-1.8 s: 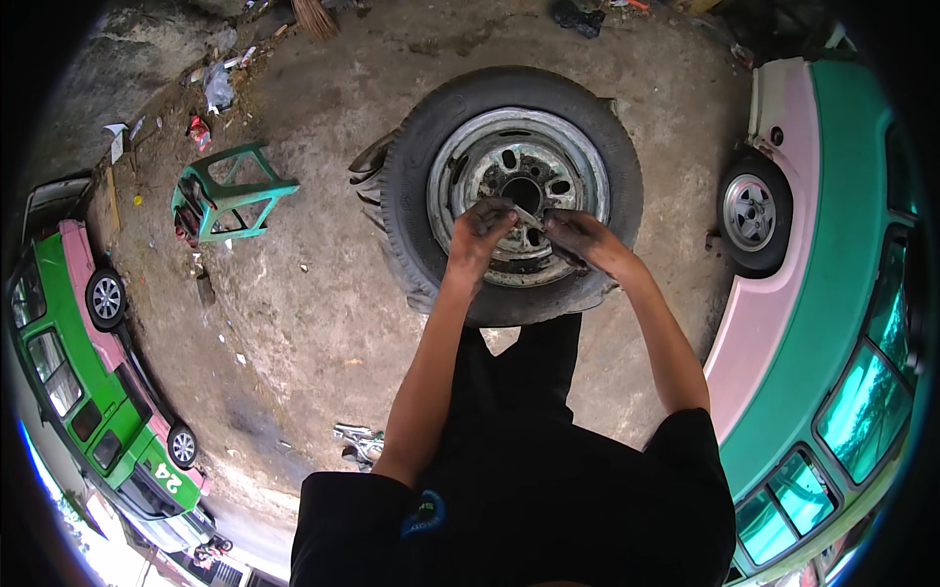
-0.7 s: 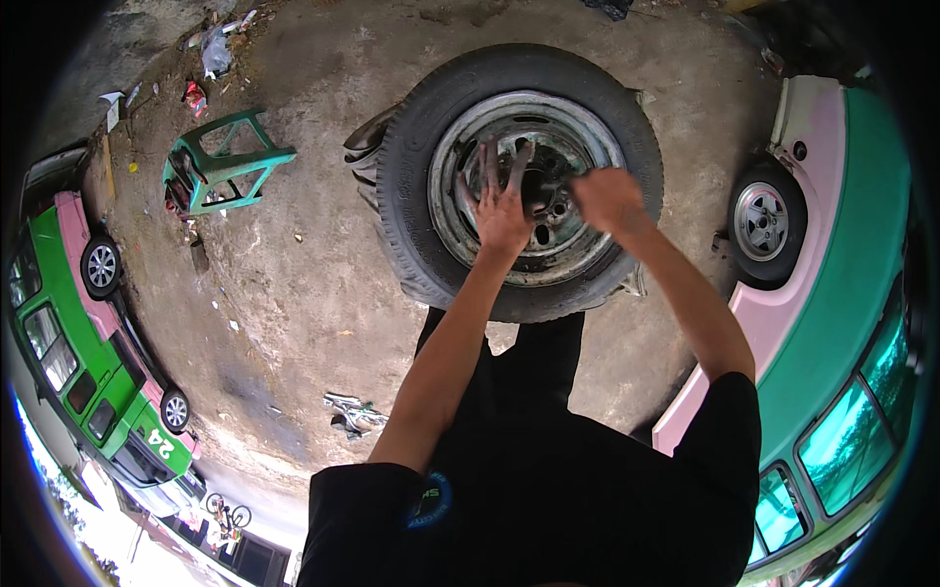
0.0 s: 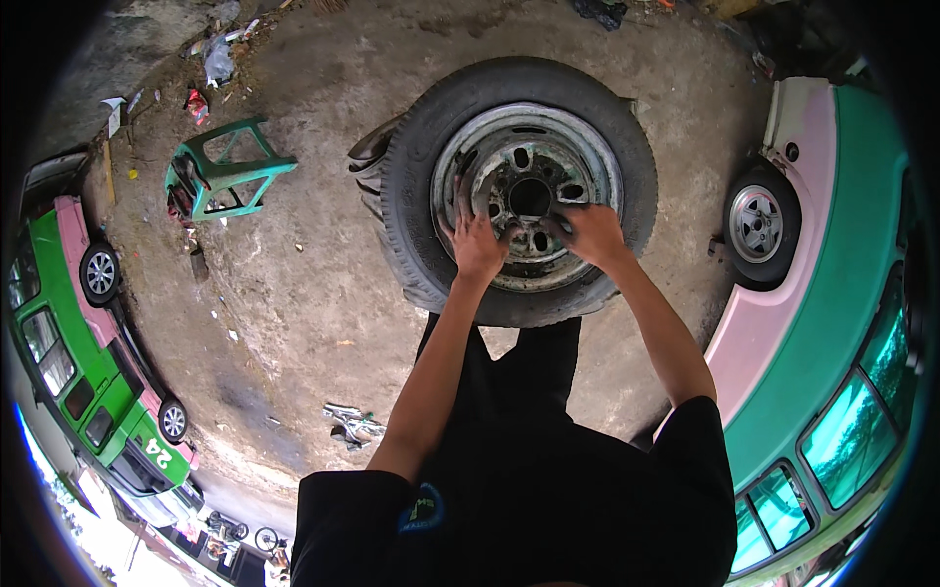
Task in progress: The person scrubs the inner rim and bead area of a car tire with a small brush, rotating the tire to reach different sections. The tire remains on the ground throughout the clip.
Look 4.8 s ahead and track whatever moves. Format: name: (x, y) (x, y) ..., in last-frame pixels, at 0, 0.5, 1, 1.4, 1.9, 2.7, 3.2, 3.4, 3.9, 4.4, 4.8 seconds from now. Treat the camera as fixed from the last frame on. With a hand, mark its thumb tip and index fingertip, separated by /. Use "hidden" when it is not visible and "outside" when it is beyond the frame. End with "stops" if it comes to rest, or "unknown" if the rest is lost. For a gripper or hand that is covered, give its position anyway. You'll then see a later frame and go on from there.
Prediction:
small hand brush: (549, 220) (541, 213) (587, 214) (558, 260) (549, 296) (547, 308) (523, 297) (518, 290) (501, 277) (491, 283) (492, 284)
left hand: (517, 227)/(489, 177) (527, 211)/(508, 158) (542, 226)/(531, 196) (538, 261)/(536, 238) (519, 278)/(521, 265) (505, 295)/(510, 273) (480, 243)/(469, 218) (447, 240)/(415, 207) (429, 246)/(399, 228) stops
right hand: (548, 226)/(552, 215) (563, 214)/(563, 209) (590, 215)/(586, 214) (569, 274)/(565, 275) (560, 321)/(569, 313) (559, 322)/(581, 316) (527, 301)/(538, 278) (517, 308)/(524, 285) (502, 290)/(499, 269) (493, 288)/(486, 276) (496, 291)/(486, 272)

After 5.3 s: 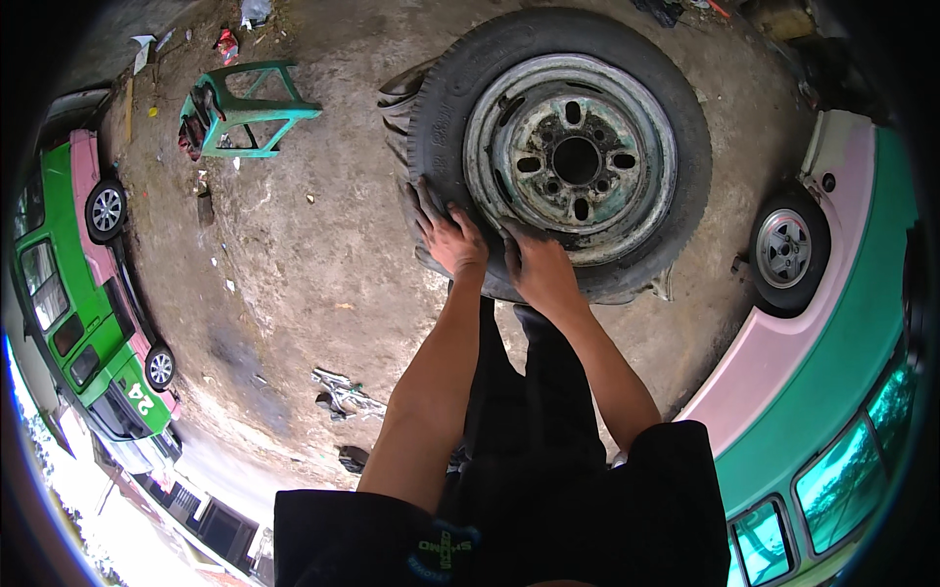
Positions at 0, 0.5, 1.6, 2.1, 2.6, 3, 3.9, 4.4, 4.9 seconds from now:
small hand brush: (508, 229) (522, 247) (511, 242) (496, 227) (509, 256) (508, 253) (505, 251) (494, 234) (513, 259)
right hand: (518, 254)/(508, 227) (522, 254)/(515, 241) (534, 279)/(518, 241) (519, 284)/(507, 240) (511, 285)/(507, 247) (516, 289)/(510, 246) (508, 280)/(502, 245) (508, 268)/(499, 243) (511, 280)/(509, 260)

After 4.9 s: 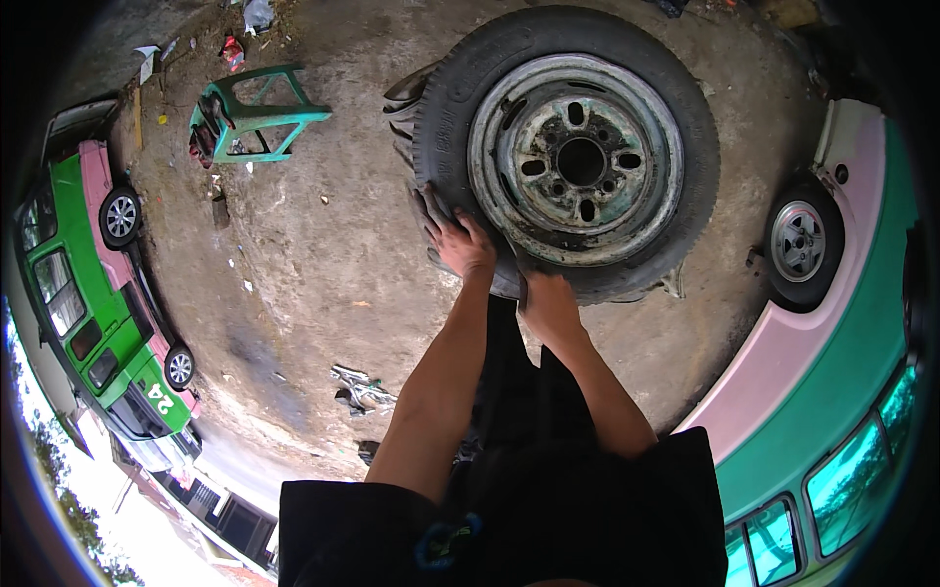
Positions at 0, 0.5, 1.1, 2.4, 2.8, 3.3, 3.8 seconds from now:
small hand brush: (521, 260) (502, 242) (517, 253) (517, 257) (518, 255) (498, 233) (511, 252)
right hand: (520, 281)/(518, 261) (510, 288)/(509, 270) (517, 296)/(517, 282) (517, 284)/(516, 271) (520, 291)/(517, 270) (515, 288)/(512, 267) (517, 274)/(514, 263)

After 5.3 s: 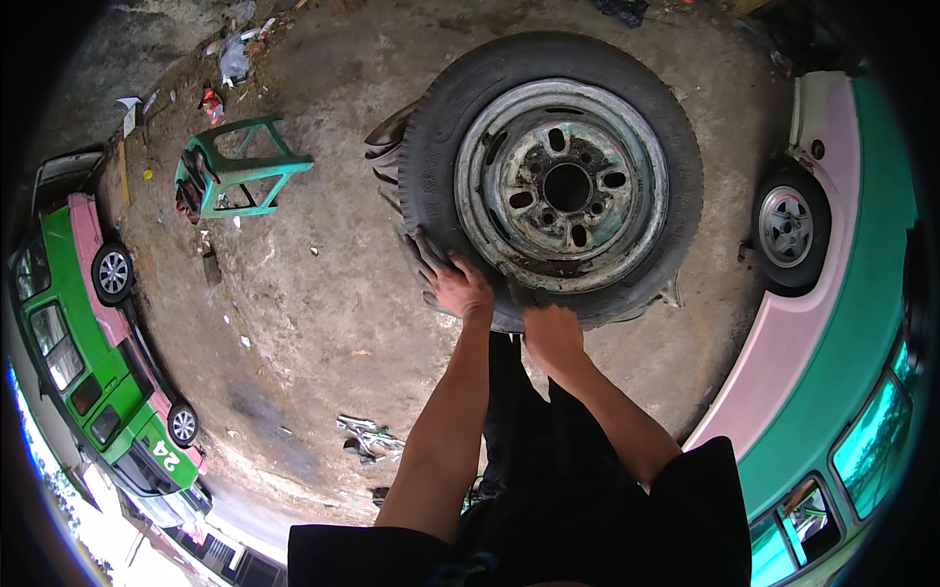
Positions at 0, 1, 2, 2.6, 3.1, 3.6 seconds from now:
small hand brush: (514, 286) (503, 283) (504, 277) (498, 273) (504, 278) (500, 272)
right hand: (523, 318)/(518, 305) (511, 316)/(508, 301) (522, 315)/(506, 275) (515, 316)/(504, 277) (515, 313)/(503, 276) (518, 306)/(502, 270)

